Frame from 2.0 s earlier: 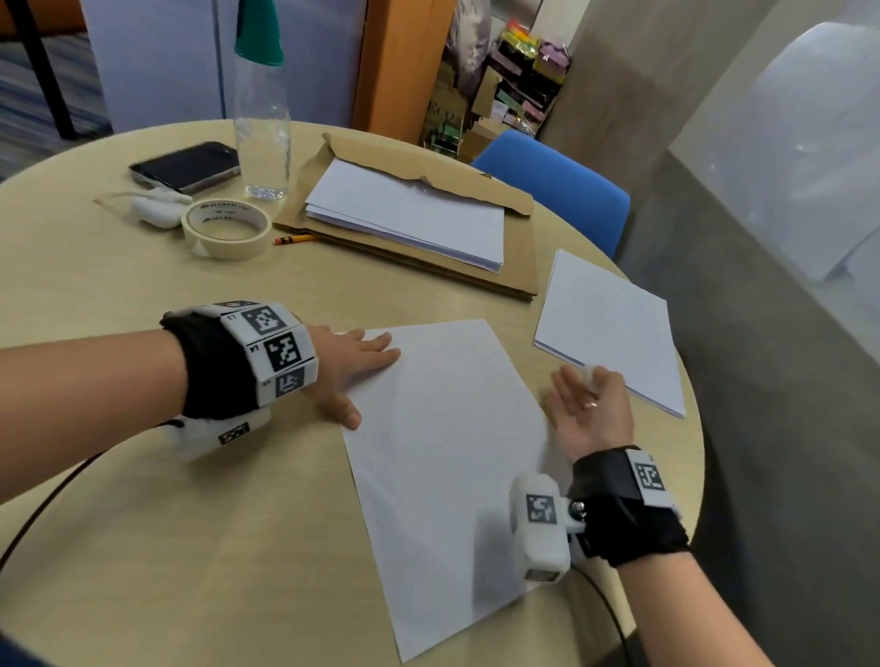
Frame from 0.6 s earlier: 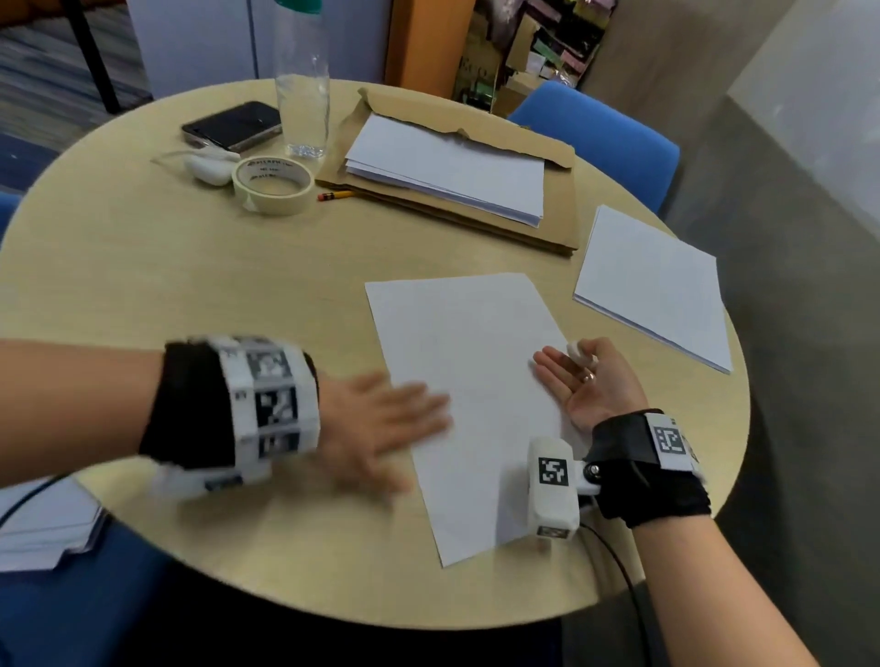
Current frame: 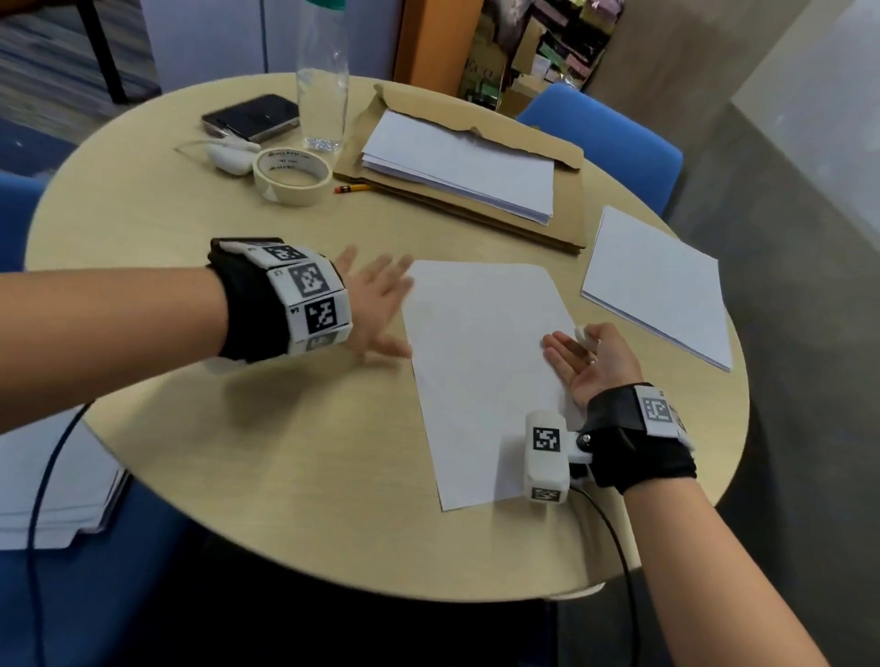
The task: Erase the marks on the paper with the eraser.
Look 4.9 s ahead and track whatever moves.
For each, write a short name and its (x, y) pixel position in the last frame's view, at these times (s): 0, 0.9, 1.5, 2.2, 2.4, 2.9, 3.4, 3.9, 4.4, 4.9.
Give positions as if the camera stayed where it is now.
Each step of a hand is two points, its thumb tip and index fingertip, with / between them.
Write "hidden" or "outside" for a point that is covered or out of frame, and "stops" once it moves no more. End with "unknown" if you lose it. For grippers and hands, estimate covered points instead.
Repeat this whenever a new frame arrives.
white paper sheet: (488, 369) (500, 354) (500, 354) (500, 354) (500, 354) (500, 354) (500, 354) (500, 354) (496, 358) (486, 367)
small white eraser: (584, 337) (504, 407) (448, 425) (469, 414) (515, 406) (524, 408) (521, 403) (483, 419) (616, 379) (511, 405)
left hand: (413, 353)/(410, 277) (441, 428)/(516, 367) (442, 427)/(514, 363) (440, 428)/(515, 363) (439, 430)/(519, 366) (439, 427)/(519, 364) (440, 426)/(522, 363) (439, 427)/(521, 364) (434, 422)/(501, 363) (465, 428)/(553, 356)
right hand: (582, 331)/(571, 333) (500, 406)/(514, 414) (451, 428)/(466, 432) (469, 418)/(490, 422) (510, 402)/(527, 412) (515, 404)/(531, 410) (520, 403)/(534, 410) (486, 419)/(506, 426) (609, 370)/(611, 374) (509, 405)/(529, 410)

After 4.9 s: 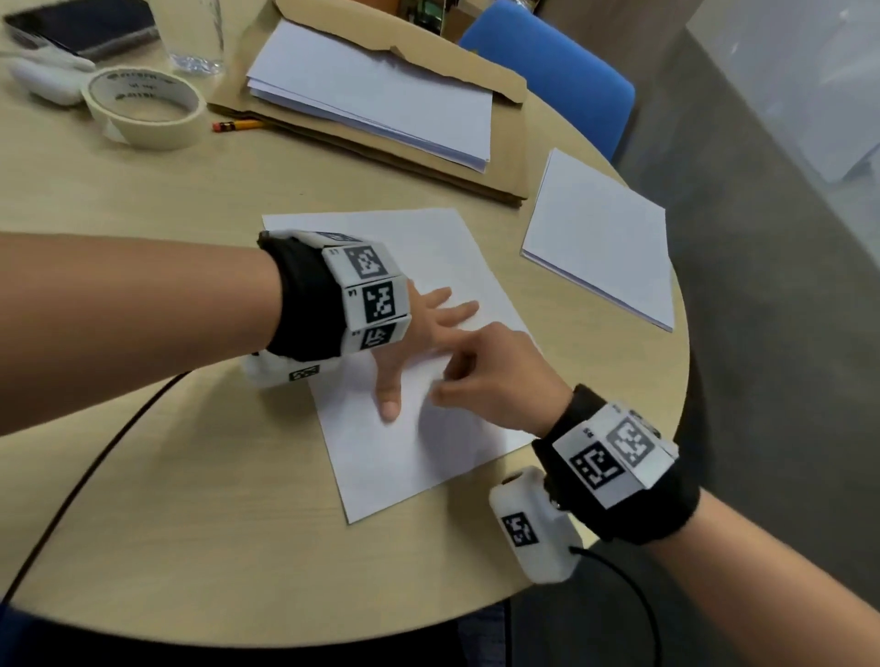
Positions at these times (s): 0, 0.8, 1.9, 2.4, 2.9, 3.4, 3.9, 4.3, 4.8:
small white eraser: (435, 393) (432, 387) (512, 359) (499, 377) (551, 364) (546, 350) (475, 366) (492, 358) (370, 410)
left hand: (385, 421)/(487, 328) (390, 419)/(488, 326) (389, 417)/(489, 324) (388, 417)/(488, 325) (389, 418)/(489, 325) (387, 419)/(491, 325) (388, 417)/(490, 324) (409, 367)/(477, 302) (335, 402)/(415, 316)
right hand: (434, 392)/(455, 398) (437, 390)/(455, 399) (506, 357)/(522, 363) (498, 375)/(513, 377) (542, 361)/(560, 366) (534, 345)/(554, 348) (475, 366)/(487, 371) (486, 358)/(495, 367) (367, 407)/(385, 408)

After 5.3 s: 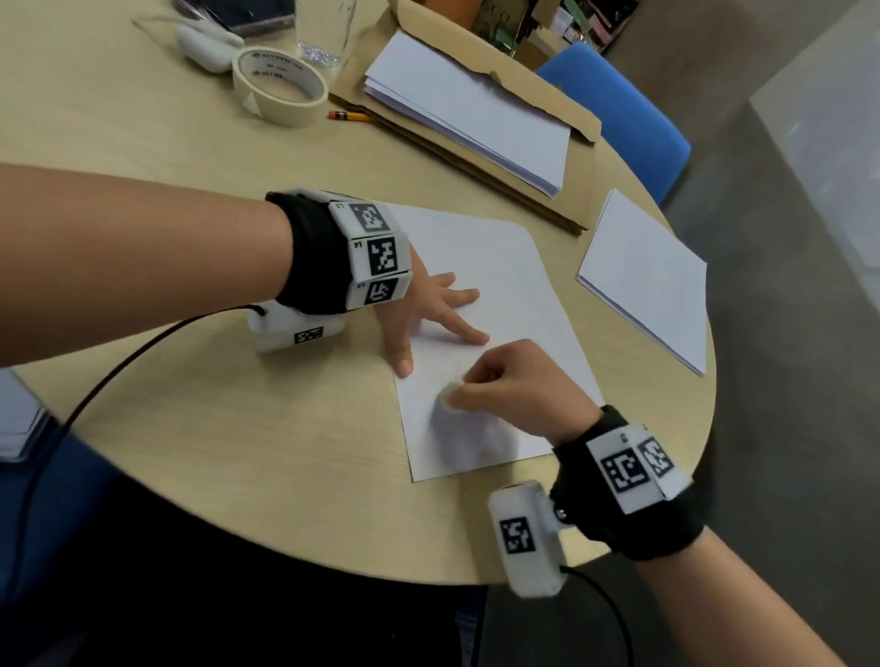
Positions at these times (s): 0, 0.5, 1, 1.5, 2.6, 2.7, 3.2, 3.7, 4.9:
white paper sheet: (478, 333) (478, 333) (478, 333) (478, 333) (478, 333) (478, 333) (478, 333) (482, 339) (630, 115)
small white eraser: (450, 399) (440, 402) (431, 414) (452, 410) (432, 396) (437, 390) (412, 436) (532, 285) (783, 117)
left hand: (406, 379)/(485, 329) (409, 412)/(497, 344) (405, 413)/(497, 343) (405, 412)/(499, 344) (400, 407)/(489, 342) (401, 406)/(491, 340) (401, 411)/(494, 342) (404, 366)/(486, 296) (556, 78)/(550, 85)
right hand: (450, 395)/(478, 403) (446, 390)/(462, 404) (437, 409)/(447, 421) (451, 406)/(472, 421) (431, 392)/(435, 402) (438, 385)/(450, 400) (414, 437)/(425, 441) (523, 285)/(537, 293) (774, 111)/(773, 117)

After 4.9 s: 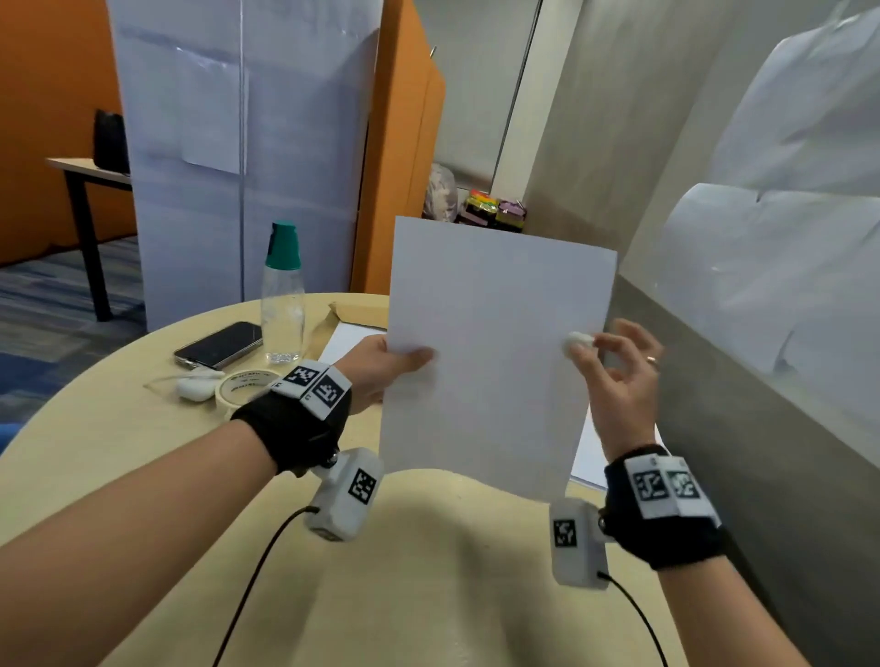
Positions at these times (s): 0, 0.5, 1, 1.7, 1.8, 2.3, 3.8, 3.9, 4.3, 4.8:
white paper sheet: (492, 358) (503, 356) (469, 356) (407, 393) (402, 400) (364, 497) (372, 516) (378, 514) stops
small white eraser: (579, 342) (423, 580) (504, 487) (527, 451) (499, 452) (412, 498) (466, 514) (522, 507) (349, 569) (343, 569)
left hand: (434, 352)/(434, 352) (433, 344)/(452, 343) (394, 344)/(423, 347) (339, 377)/(354, 369) (335, 384)/(350, 376) (314, 473)/(333, 462) (300, 565)/(310, 460) (301, 564)/(311, 460) (299, 569)/(311, 473) (297, 568)/(320, 465)
right hand: (572, 340)/(573, 344) (418, 572)/(418, 561) (497, 484)/(503, 480) (523, 444)/(515, 452) (495, 450)/(481, 454) (417, 482)/(413, 499) (462, 512)/(453, 519) (514, 504)/(507, 516) (340, 555)/(354, 567) (347, 570)/(362, 582)

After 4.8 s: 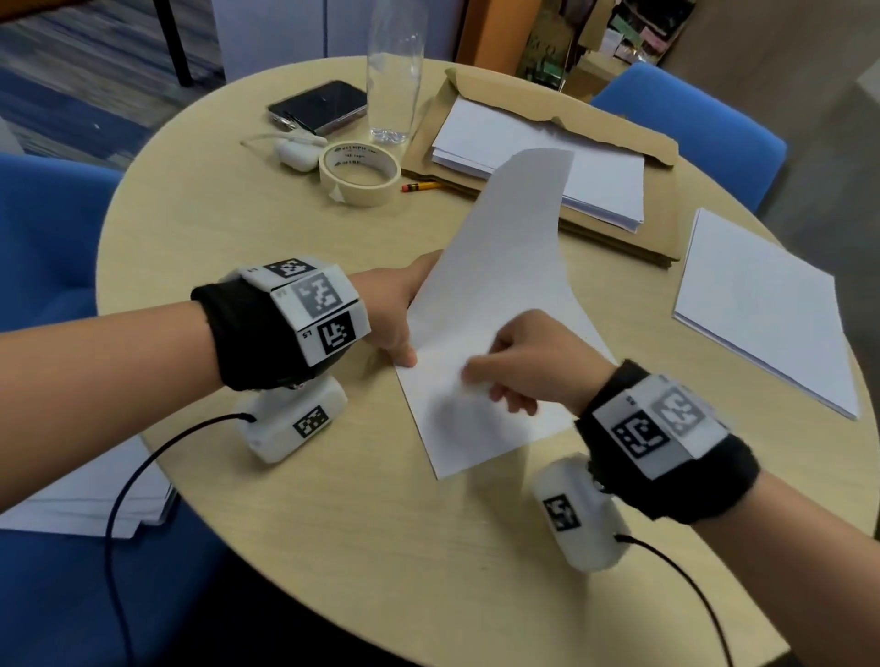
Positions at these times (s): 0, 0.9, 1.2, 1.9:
white paper sheet: (498, 323) (505, 319) (517, 199) (583, 69)
small white eraser: (469, 377) (548, 316) (657, 321) (621, 228)
left hand: (414, 364)/(439, 266) (440, 357)/(441, 324) (437, 271)/(459, 245) (444, 84)/(448, 87)
right hand: (472, 378)/(490, 394) (536, 306)/(531, 322) (650, 311)/(647, 322) (605, 219)/(614, 226)

